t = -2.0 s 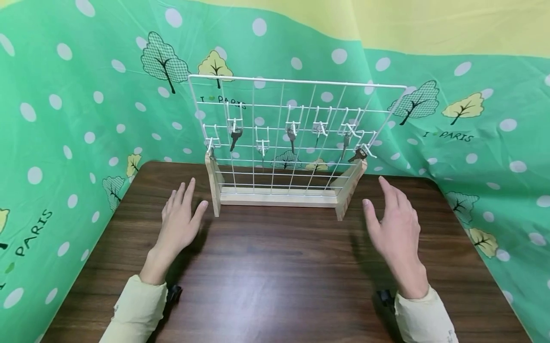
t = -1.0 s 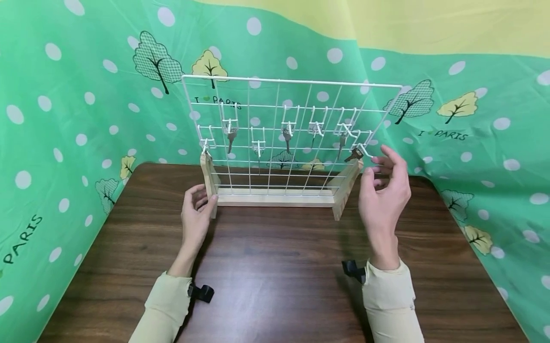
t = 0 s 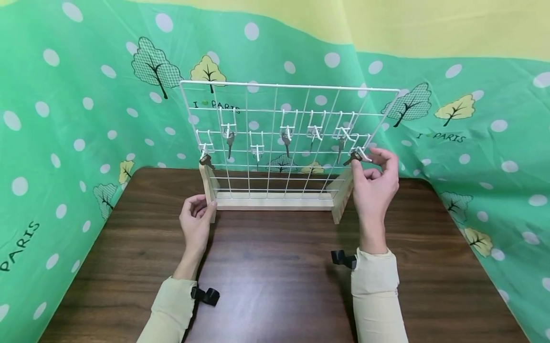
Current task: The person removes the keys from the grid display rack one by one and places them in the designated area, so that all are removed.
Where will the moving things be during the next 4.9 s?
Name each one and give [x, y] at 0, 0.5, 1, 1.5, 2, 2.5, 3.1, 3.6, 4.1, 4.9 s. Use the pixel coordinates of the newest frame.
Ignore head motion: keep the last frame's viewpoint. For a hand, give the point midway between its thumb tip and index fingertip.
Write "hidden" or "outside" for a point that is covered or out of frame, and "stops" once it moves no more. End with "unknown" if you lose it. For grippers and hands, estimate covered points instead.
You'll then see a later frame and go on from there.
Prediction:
silver key with small ring: [353, 157] [354, 157] [357, 161] [358, 163] [357, 166] [357, 169] [360, 172] [361, 177] [335, 189] [274, 212]
right hand: [372, 154] [370, 156] [374, 152] [372, 153] [371, 155] [375, 159] [382, 160] [382, 166] [353, 178] [285, 201]

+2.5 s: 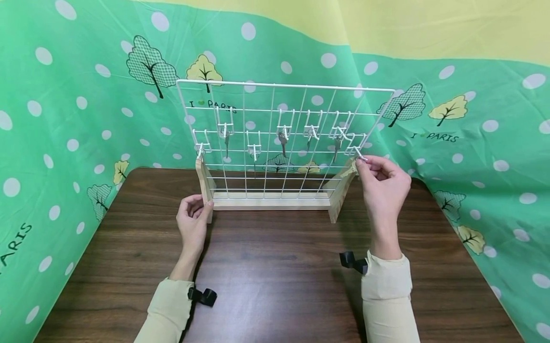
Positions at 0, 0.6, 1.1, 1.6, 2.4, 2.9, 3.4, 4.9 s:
silver key with small ring: [353, 169] [356, 171] [357, 177] [332, 188] [271, 211] [247, 226] [234, 234] [224, 243]
right hand: [371, 158] [377, 160] [378, 165] [350, 178] [282, 201] [256, 217] [241, 225] [230, 232]

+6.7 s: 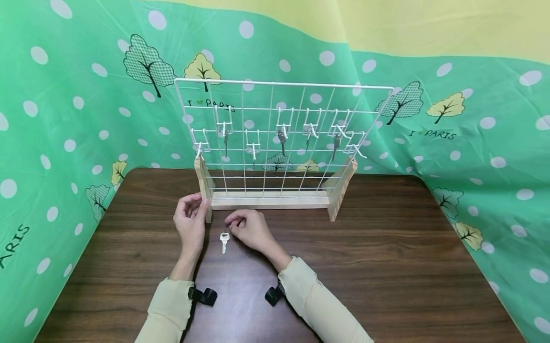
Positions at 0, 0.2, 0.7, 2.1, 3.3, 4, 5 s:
silver key with small ring: [336, 143] [336, 143] [336, 143] [336, 143] [334, 145] [333, 151] [331, 158]
right hand: [237, 225] [238, 219] [252, 200] [330, 156] [342, 148] [344, 150] [345, 152]

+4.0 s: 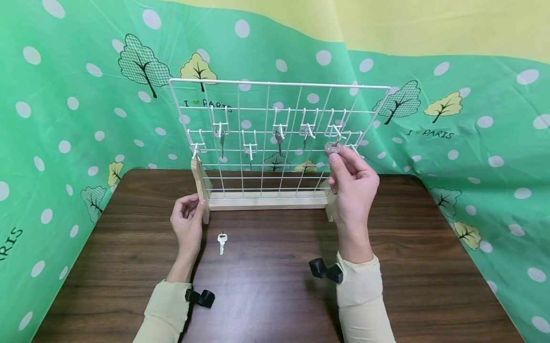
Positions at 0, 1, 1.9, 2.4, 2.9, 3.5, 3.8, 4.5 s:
silver key with small ring: [331, 151] [329, 158] [298, 180] [277, 190] [258, 212] [250, 227] [248, 233] [244, 237]
right hand: [341, 150] [342, 152] [313, 169] [290, 182] [270, 203] [259, 220] [257, 225] [253, 231]

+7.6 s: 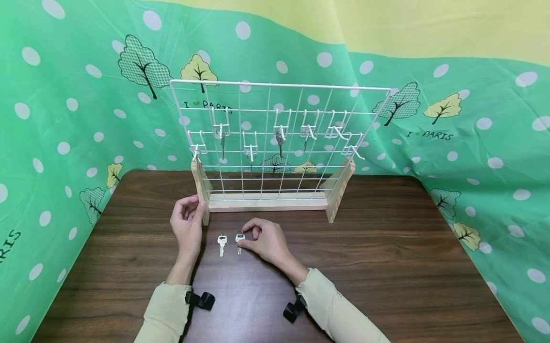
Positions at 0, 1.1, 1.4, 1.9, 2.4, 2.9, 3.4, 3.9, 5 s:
right hand: [247, 238] [251, 228] [255, 218] [268, 200] [298, 177] [317, 154] [314, 142] [314, 138] [319, 142]

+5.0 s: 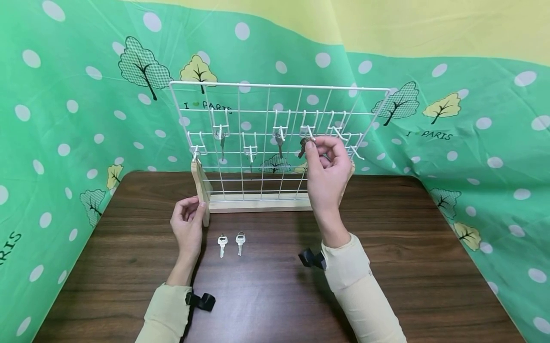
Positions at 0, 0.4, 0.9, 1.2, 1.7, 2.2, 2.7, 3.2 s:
silver key with small ring: [303, 147] [305, 148] [303, 158] [295, 171] [285, 189] [279, 199] [274, 205] [268, 215]
right hand: [319, 142] [321, 143] [319, 153] [310, 167] [298, 185] [292, 192] [287, 200] [280, 208]

